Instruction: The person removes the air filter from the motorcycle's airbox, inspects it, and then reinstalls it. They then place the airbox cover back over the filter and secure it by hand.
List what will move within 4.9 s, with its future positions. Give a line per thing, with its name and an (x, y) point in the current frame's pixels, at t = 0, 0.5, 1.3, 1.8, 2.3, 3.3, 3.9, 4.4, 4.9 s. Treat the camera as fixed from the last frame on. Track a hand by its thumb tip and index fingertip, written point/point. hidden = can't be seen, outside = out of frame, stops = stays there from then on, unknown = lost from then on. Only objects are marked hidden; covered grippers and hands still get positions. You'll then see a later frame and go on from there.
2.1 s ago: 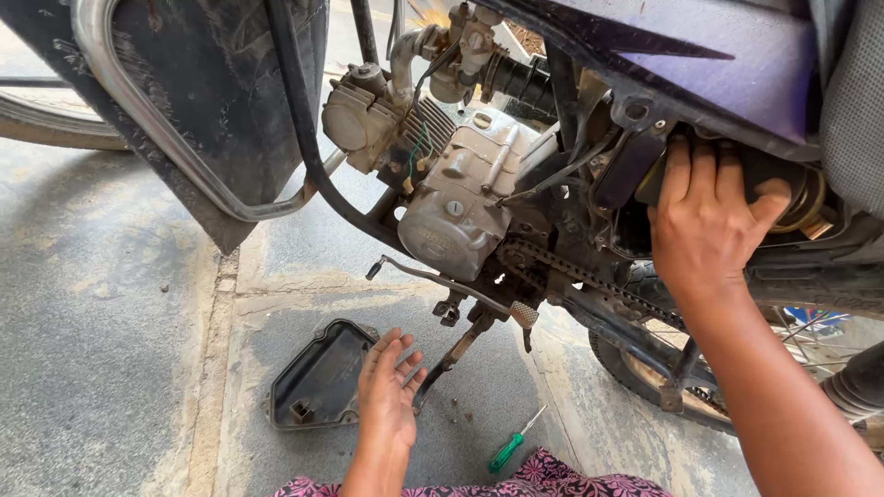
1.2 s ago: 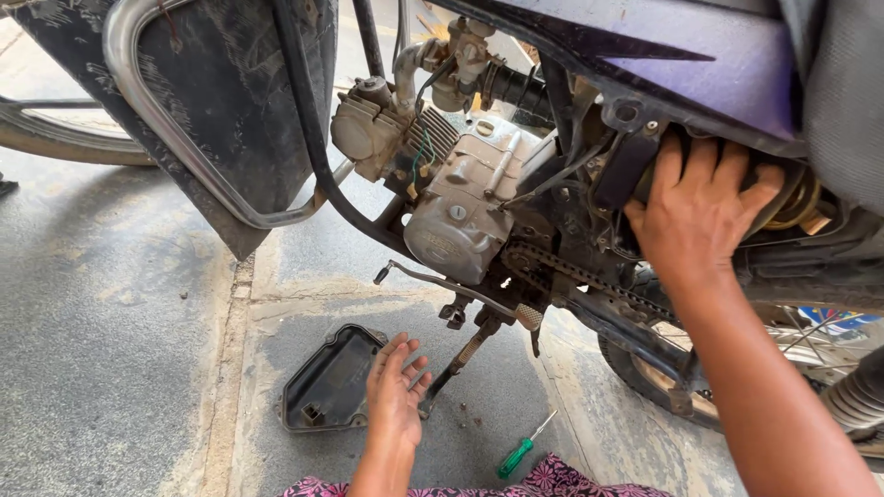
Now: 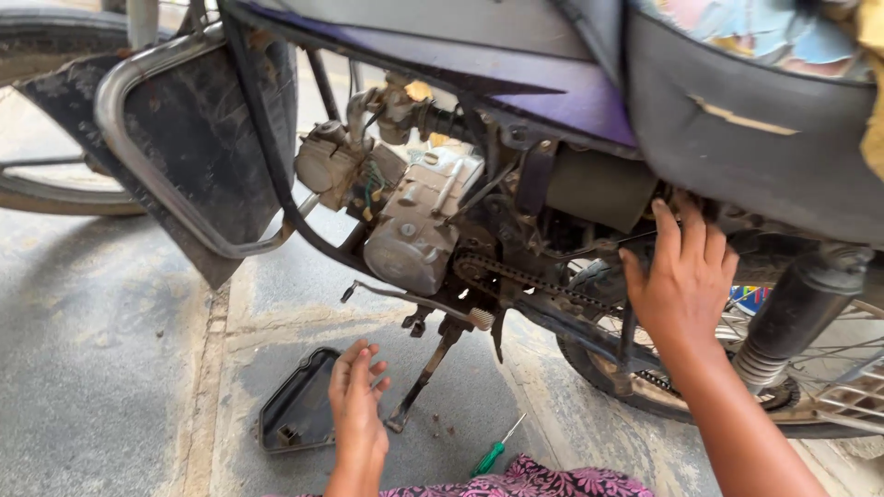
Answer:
grey foam cylindrical air filter: (599, 188) (599, 188) (609, 198) (611, 202) (598, 292) (565, 334) (558, 350) (544, 369) (433, 364)
round metal filter end cap with bracket: (625, 193) (625, 193) (625, 193) (625, 193) (625, 193) (625, 193) (573, 296) (577, 296) (556, 340)
left hand: (365, 353)/(365, 343) (545, 206)/(487, 173) (576, 177)/(502, 137) (580, 177)/(505, 144) (563, 189)/(488, 147) (527, 319)/(524, 326) (539, 330)/(522, 326) (518, 352)/(504, 336) (387, 356)/(414, 357)
right hand: (625, 254)/(661, 201) (627, 245)/(684, 200) (644, 217)/(685, 216) (648, 220)/(688, 228) (642, 321)/(679, 326) (597, 349)/(627, 306) (580, 292)/(581, 281) (592, 296)/(593, 284) (581, 361)/(580, 337)

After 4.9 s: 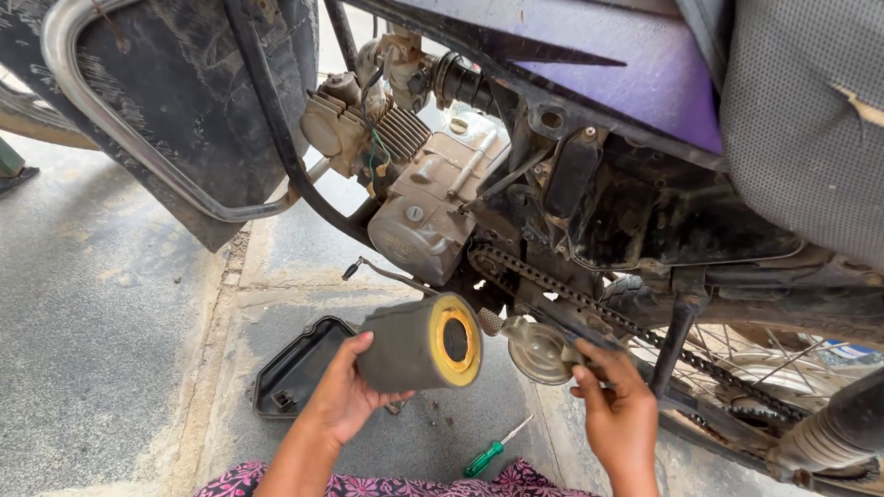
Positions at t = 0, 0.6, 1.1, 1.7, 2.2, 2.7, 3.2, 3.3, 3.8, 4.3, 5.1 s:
grey foam cylindrical air filter: (418, 344) (424, 351) (421, 358) (432, 358) (435, 361) (435, 363) (450, 369) (453, 371) (452, 376) (459, 378) (437, 350)
round metal filter end cap with bracket: (540, 351) (534, 351) (486, 358) (472, 358) (475, 358) (481, 362) (494, 364) (497, 367) (503, 376) (517, 378) (474, 331)
left hand: (364, 333)/(397, 336) (368, 332)/(404, 336) (375, 337)/(410, 338) (385, 338)/(418, 340) (390, 343)/(423, 346) (395, 348)/(408, 332) (406, 350)/(427, 350) (410, 352)/(428, 352) (412, 359)/(428, 344) (421, 370)/(425, 337) (386, 344)/(421, 344)
right hand: (576, 369)/(579, 343) (572, 373)/(576, 346) (528, 379)/(530, 351) (506, 391)/(512, 362) (508, 390)/(514, 360) (507, 393)/(512, 368) (514, 402)/(526, 363) (515, 399)/(533, 352) (497, 417)/(517, 346) (517, 418)/(540, 357) (559, 297)/(558, 283)

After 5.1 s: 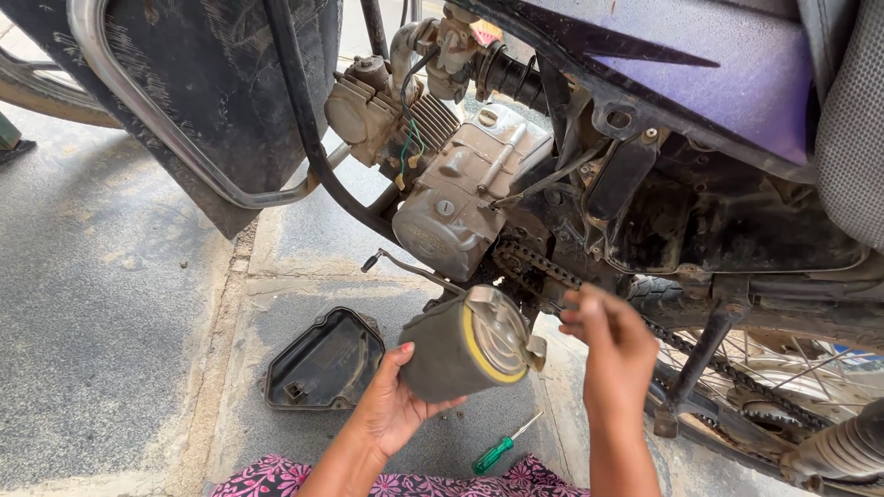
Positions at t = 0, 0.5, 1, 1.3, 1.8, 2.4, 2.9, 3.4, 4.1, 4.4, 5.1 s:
grey foam cylindrical air filter: (457, 351) (459, 346) (460, 344) (459, 343) (461, 344) (470, 364) (476, 374) stops
round metal filter end cap with bracket: (499, 333) (503, 334) (504, 332) (503, 330) (505, 332) (526, 363) (539, 381) (544, 385) (535, 382) (537, 383) (543, 383)
left hand: (407, 343)/(438, 343) (408, 342)/(437, 340) (409, 341)/(438, 338) (407, 340)/(432, 339) (411, 341)/(434, 340) (431, 358)/(438, 333) (440, 367)/(440, 332) (443, 373)/(441, 333) (436, 362)/(446, 341) (438, 362)/(447, 341) (448, 373)/(441, 336)
right hand: (590, 302)/(586, 287) (589, 256)/(579, 253) (571, 251)/(591, 249) (574, 243)/(580, 248) (569, 297)/(596, 258) (523, 407)/(537, 321) (532, 421)/(549, 343) (534, 418)/(561, 348) (556, 414)/(565, 350) (542, 432)/(556, 360) (538, 420)/(557, 362)

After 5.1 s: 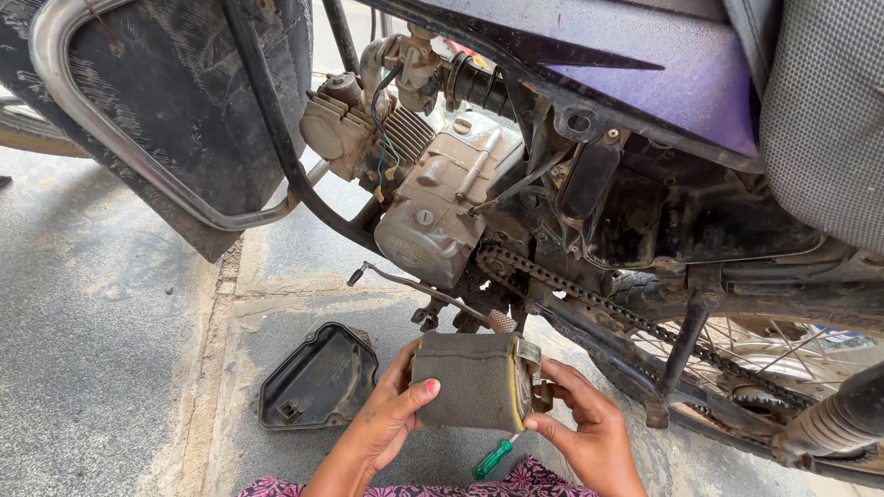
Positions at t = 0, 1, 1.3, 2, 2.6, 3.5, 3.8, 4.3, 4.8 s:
grey foam cylindrical air filter: (468, 381) (470, 379) (470, 380) (446, 357) (442, 353) (449, 356) (452, 357) (467, 392) (465, 402)
round metal filter end cap with bracket: (529, 384) (533, 378) (533, 378) (495, 339) (490, 333) (497, 334) (497, 338) (522, 391) (522, 405)
left hand: (433, 382)/(427, 344) (446, 395)/(430, 333) (447, 393)/(430, 332) (408, 362)/(415, 332) (402, 355)/(417, 338) (408, 363)/(421, 335) (404, 357)/(433, 351) (421, 367)/(453, 374) (424, 373)/(451, 371)
right hand: (527, 421)/(542, 362) (529, 414)/(542, 359) (528, 413)/(544, 361) (518, 378)/(527, 326) (520, 388)/(523, 346) (525, 386)/(534, 348) (522, 402)/(531, 353) (541, 477)/(546, 322) (534, 488)/(539, 339)

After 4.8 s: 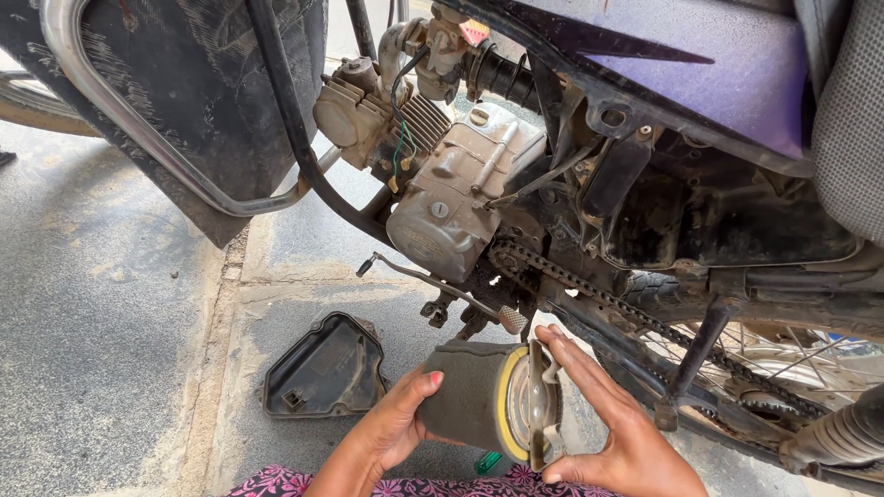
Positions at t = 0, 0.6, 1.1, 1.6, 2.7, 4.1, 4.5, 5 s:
left hand: (435, 367)/(460, 366) (437, 371)/(452, 356) (438, 375)/(447, 352) (439, 376)/(446, 351) (439, 376)/(447, 351) (439, 378)/(446, 348) stops
right hand: (546, 487)/(556, 337) (541, 479)/(556, 340) (533, 473)/(555, 341) (533, 476)/(552, 336) (535, 475)/(555, 342) (535, 473)/(555, 338) (536, 471)/(555, 339) (541, 466)/(557, 330)

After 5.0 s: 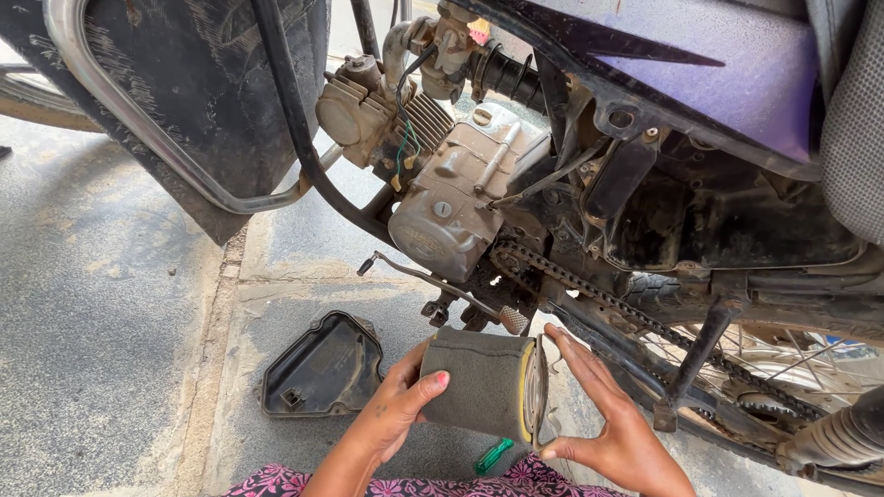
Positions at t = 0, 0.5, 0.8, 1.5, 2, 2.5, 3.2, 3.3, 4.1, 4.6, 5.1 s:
grey foam cylindrical air filter: (478, 384) (481, 365) (480, 364) (495, 362) (522, 378) (520, 378) (443, 412) (444, 412) (446, 395) (429, 375) (435, 366)
round metal filter end cap with bracket: (536, 392) (531, 350) (530, 346) (533, 318) (544, 321) (539, 329) (425, 364) (424, 365) (415, 370) (388, 343) (381, 320)
left hand: (442, 376)/(446, 341) (432, 355)/(459, 363) (439, 354)/(453, 350) (435, 355)/(449, 346) (467, 387)/(492, 376) (482, 413)/(479, 365) (440, 402)/(425, 344) (440, 399)/(418, 334) (448, 434)/(402, 343) (414, 363)/(395, 325) (384, 335)/(396, 335)
right hand: (542, 464)/(558, 329) (540, 433)/(579, 335) (500, 436)/(540, 351) (535, 374)/(541, 336) (599, 382)/(646, 323) (525, 419)/(595, 341) (458, 438)/(483, 344) (456, 436)/(483, 343) (454, 431)/(464, 331) (482, 378)/(495, 317) (491, 408)/(502, 361)

